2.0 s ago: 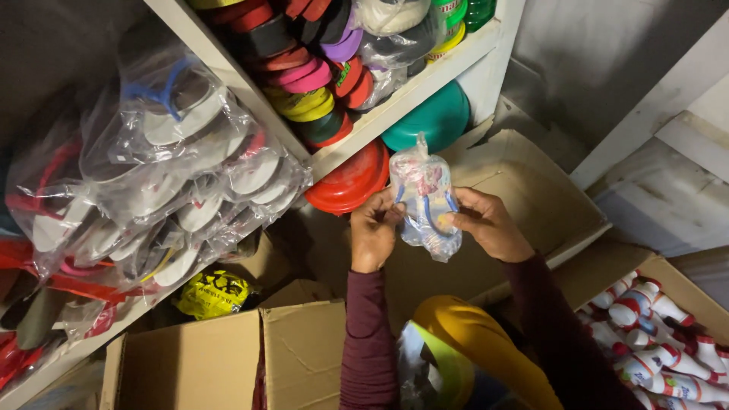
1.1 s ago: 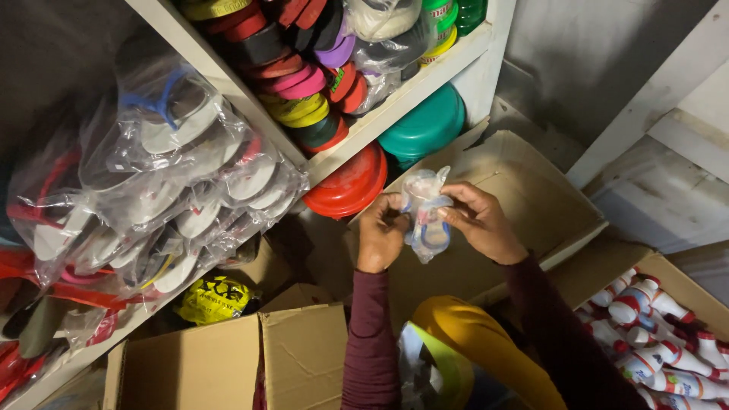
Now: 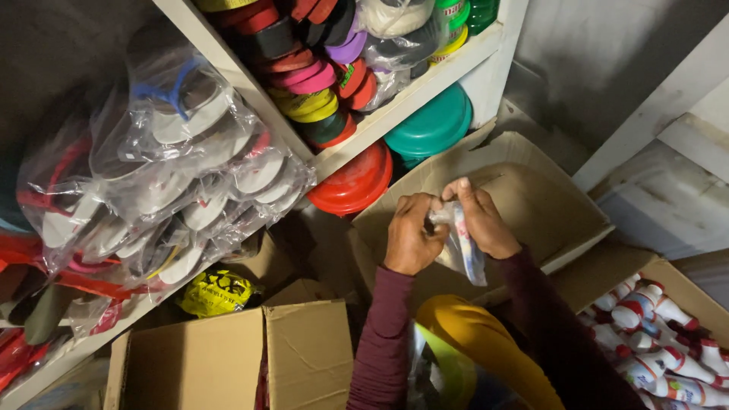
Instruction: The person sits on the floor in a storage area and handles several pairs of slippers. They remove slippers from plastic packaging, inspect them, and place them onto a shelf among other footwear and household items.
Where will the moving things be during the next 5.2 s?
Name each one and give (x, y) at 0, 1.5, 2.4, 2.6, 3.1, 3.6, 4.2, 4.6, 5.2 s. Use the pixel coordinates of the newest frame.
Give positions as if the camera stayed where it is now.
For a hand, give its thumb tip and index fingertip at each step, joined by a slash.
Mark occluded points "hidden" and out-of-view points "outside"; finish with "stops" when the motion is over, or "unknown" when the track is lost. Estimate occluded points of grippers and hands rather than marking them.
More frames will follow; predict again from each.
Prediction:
small patterned flip-flop with blue straps: (461, 239) (436, 247) (454, 226) (450, 231) (409, 194) (401, 216) (425, 223) (428, 255) (422, 266)
small patterned flip-flop with blue straps: (469, 241) (460, 259) (482, 228) (470, 237) (481, 248) (472, 246) (470, 233) (451, 223) (459, 232)
clear plastic slipper bag: (459, 237) (446, 246) (457, 221) (459, 227) (457, 240) (455, 229) (453, 221) (446, 230) (458, 237)
left hand: (441, 224)/(438, 206) (399, 202)/(400, 196) (414, 215)/(409, 195) (444, 221)/(439, 206) (374, 188)/(378, 188) (370, 192)/(367, 179) (443, 218)/(444, 179) (432, 200)/(429, 201) (443, 208)/(441, 199)
right hand: (464, 181)/(446, 198) (452, 246)/(442, 238) (463, 219)/(468, 205) (467, 210)/(462, 206) (471, 218)/(471, 212) (479, 209)/(479, 211) (466, 194)/(469, 182) (461, 215)/(454, 202) (458, 203)/(452, 191)

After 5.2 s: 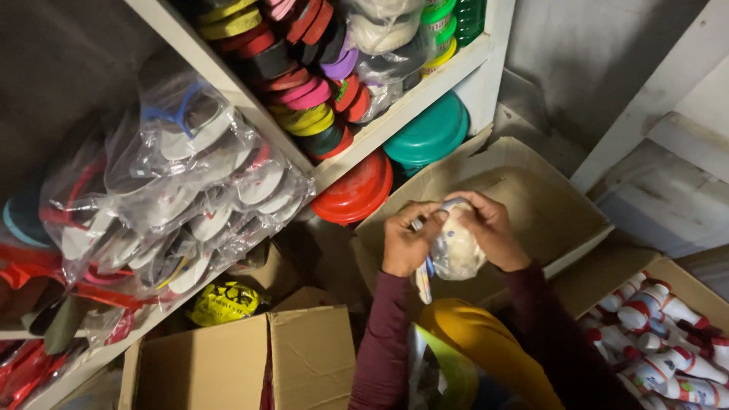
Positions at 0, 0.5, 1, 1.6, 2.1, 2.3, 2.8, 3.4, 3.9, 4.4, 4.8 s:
small patterned flip-flop with blue straps: (423, 273) (405, 257) (408, 246) (422, 249) (413, 246) (418, 246) (407, 268) (419, 263) (420, 263) (374, 251) (413, 281)
small patterned flip-flop with blue straps: (458, 239) (407, 204) (412, 209) (410, 210) (407, 207) (411, 204) (431, 189) (396, 164) (415, 166) (453, 172) (432, 186)
clear plastic slipper bag: (458, 245) (453, 247) (467, 261) (471, 279) (479, 252) (484, 246) (489, 252) (478, 292) (494, 261) hidden hidden
left hand: (442, 216)/(439, 208) (374, 200)/(376, 202) (364, 200)/(373, 199) (399, 203)/(394, 198) (360, 200)/(368, 200) (363, 200)/(370, 197) (397, 201)/(392, 195) (398, 200)/(397, 201) (406, 203)/(399, 198) (422, 222)/(420, 197) (417, 211)/(413, 206)
right hand: (456, 211)/(450, 200) (479, 239)/(478, 234) (482, 218)/(473, 216) (456, 250)/(446, 251) (485, 245)/(482, 235) (489, 236)/(484, 224) (464, 194)/(452, 184) (446, 211)/(445, 208) (485, 205)/(498, 195) (484, 161)/(445, 148) (469, 162)/(418, 159)

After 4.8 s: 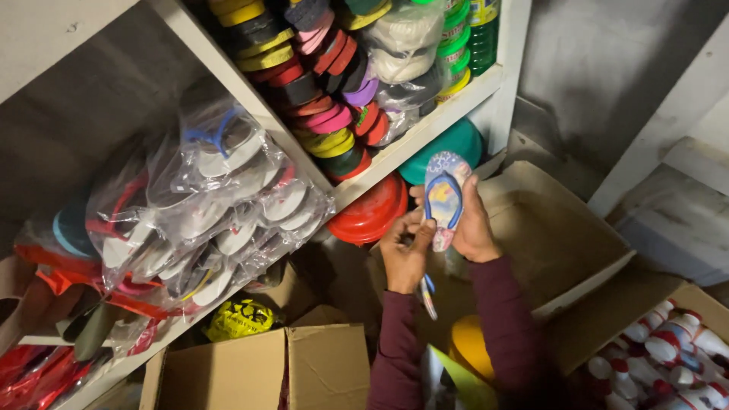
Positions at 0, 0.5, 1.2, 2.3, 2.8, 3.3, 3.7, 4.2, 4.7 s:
small patterned flip-flop with blue straps: (426, 290) (410, 289) (419, 247) (423, 287) (404, 258) (388, 237) (418, 221) (420, 224) (424, 215)
small patterned flip-flop with blue straps: (444, 199) (446, 208) (442, 241) (430, 245) (463, 224) (448, 253) (465, 232) stops
left hand: (430, 223)/(426, 219) (428, 233)/(428, 228) (427, 233)/(427, 226) (430, 231)/(416, 249) (360, 224)/(355, 222) (356, 241)/(342, 215) (398, 228)/(398, 225) (410, 231)/(409, 224) (417, 222)/(404, 210)
right hand: (479, 177)/(432, 174) (473, 184)/(459, 183) (435, 207)/(445, 220) (438, 210)/(431, 219) (460, 198)/(459, 191) (444, 223)/(427, 227) (476, 208)/(463, 209) (481, 202)/(463, 198) (491, 200)/(466, 194)

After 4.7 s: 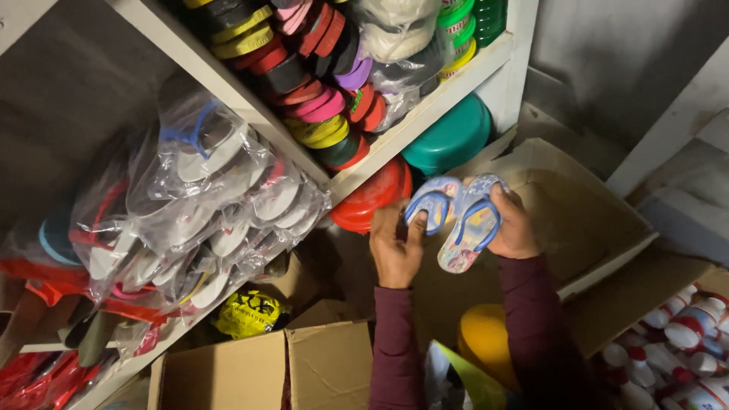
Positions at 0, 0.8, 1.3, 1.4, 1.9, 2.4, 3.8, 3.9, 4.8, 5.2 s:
small patterned flip-flop with blue straps: (428, 206) (450, 259) (436, 265) (436, 263) (449, 206) (456, 205) (465, 234) (468, 231) (443, 213) (442, 207)
small patterned flip-flop with blue straps: (470, 223) (470, 250) (464, 255) (463, 253) (481, 204) (471, 206) (463, 220) (467, 218) (445, 222) (444, 215)
left hand: (421, 213)/(407, 201) (440, 236)/(444, 235) (424, 215)/(430, 231) (424, 217)/(429, 229) (437, 225)/(435, 216) (416, 210)/(429, 199) (418, 218)/(433, 212) (427, 219)/(435, 208) (404, 212)/(410, 202) (400, 210)/(406, 201)
right hand: (501, 186)/(475, 180) (481, 199)/(445, 204) (469, 197)/(450, 215) (474, 197)/(452, 214) (531, 176)/(504, 170) (483, 193)/(493, 170) (505, 185)/(500, 197) (523, 178)/(515, 197) (485, 183)/(465, 192) (479, 186)/(461, 187)

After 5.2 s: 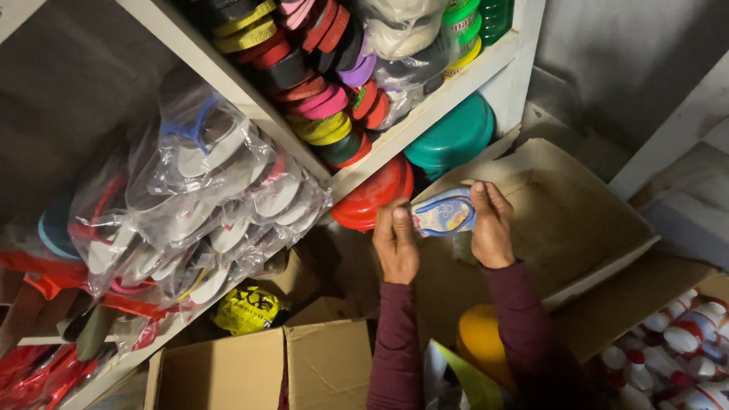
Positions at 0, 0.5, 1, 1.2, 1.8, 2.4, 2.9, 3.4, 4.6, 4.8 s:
small patterned flip-flop with blue straps: (440, 207) (455, 211) (451, 220) (419, 216) (431, 221) (405, 184) (418, 179) (405, 178) (402, 194) (401, 193)
small patterned flip-flop with blue straps: (442, 215) (457, 227) (453, 237) (421, 229) (437, 230) (414, 179) (422, 185) (409, 184) (395, 197) (396, 195)
left hand: (398, 210)/(404, 201) (409, 219)/(410, 208) (393, 213)/(406, 239) (363, 207)/(383, 234) (386, 204)/(398, 226) (390, 207)/(398, 205) (414, 216)/(408, 200) (411, 221)/(407, 201) (386, 210)/(383, 214) (381, 212)/(384, 215)
right hand: (477, 186)/(460, 187) (509, 183)/(489, 200) (492, 190)/(483, 195) (447, 200)/(444, 193) (455, 192)/(461, 204) (406, 217)/(401, 206) (422, 211)/(420, 194) (423, 220)/(421, 198) stops

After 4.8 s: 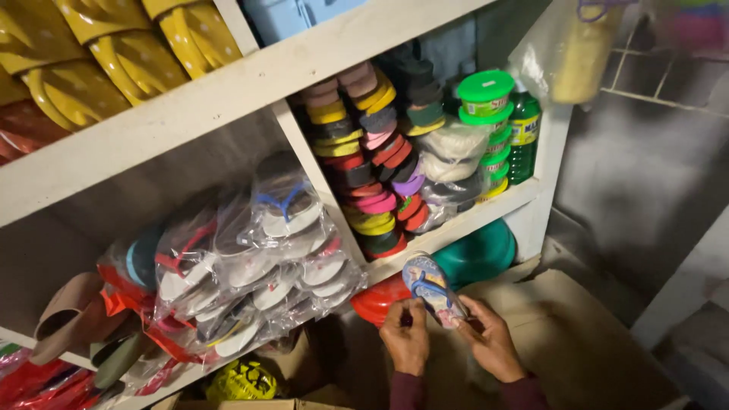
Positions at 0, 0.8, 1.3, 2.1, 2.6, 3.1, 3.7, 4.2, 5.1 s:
small patterned flip-flop with blue straps: (437, 289) (482, 191) (446, 116) (415, 73) (413, 67) (407, 74) (419, 61) hidden hidden
small patterned flip-flop with blue straps: (432, 290) (488, 187) (453, 111) (411, 63) (409, 57) (404, 65) (417, 54) hidden hidden
left hand: (418, 302)/(420, 306) (427, 312)/(427, 305) (431, 311)/(428, 304) (435, 312)/(433, 306) (435, 305)/(433, 302) (395, 115)/(399, 75) (417, 83)/(427, 58) (423, 77)/(428, 67) (399, 86)/(400, 77)
right hand: (455, 322)/(457, 299) (516, 230)/(513, 213) (491, 132)/(478, 128) (433, 54)/(427, 59) (430, 40)/(425, 47) (423, 51)/(421, 63) (403, 90)/(406, 69) (397, 81)/(410, 75) (397, 109)/(416, 71)

